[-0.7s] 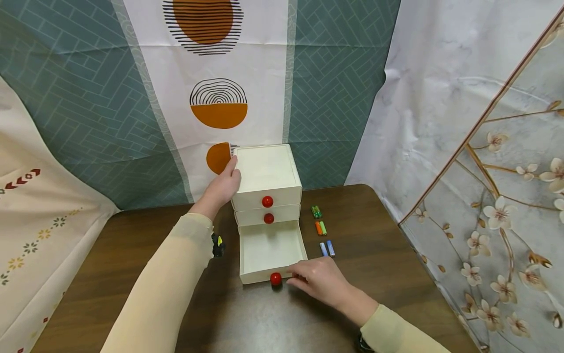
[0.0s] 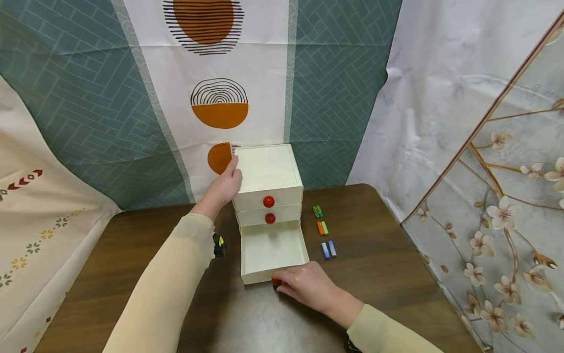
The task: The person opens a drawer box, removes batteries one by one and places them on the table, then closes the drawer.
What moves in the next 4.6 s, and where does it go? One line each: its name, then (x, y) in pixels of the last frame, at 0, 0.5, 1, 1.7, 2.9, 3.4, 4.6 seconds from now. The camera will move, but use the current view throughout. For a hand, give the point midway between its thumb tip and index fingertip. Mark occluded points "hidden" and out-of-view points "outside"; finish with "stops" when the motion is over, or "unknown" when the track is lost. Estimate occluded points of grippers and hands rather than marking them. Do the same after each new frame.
white drawer with red knob: (274, 253) (274, 253) (273, 245) (272, 241) stops
right hand: (273, 287) (272, 283) (273, 272) (272, 265) stops

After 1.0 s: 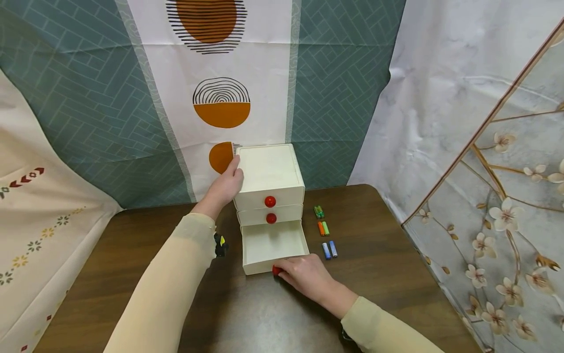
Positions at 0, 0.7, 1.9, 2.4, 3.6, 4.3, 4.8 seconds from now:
white drawer with red knob: (274, 245) (273, 241) (272, 240) (273, 240) (272, 239) (272, 241) (271, 231)
right hand: (274, 272) (273, 265) (270, 264) (270, 266) (269, 265) (268, 263) (268, 243)

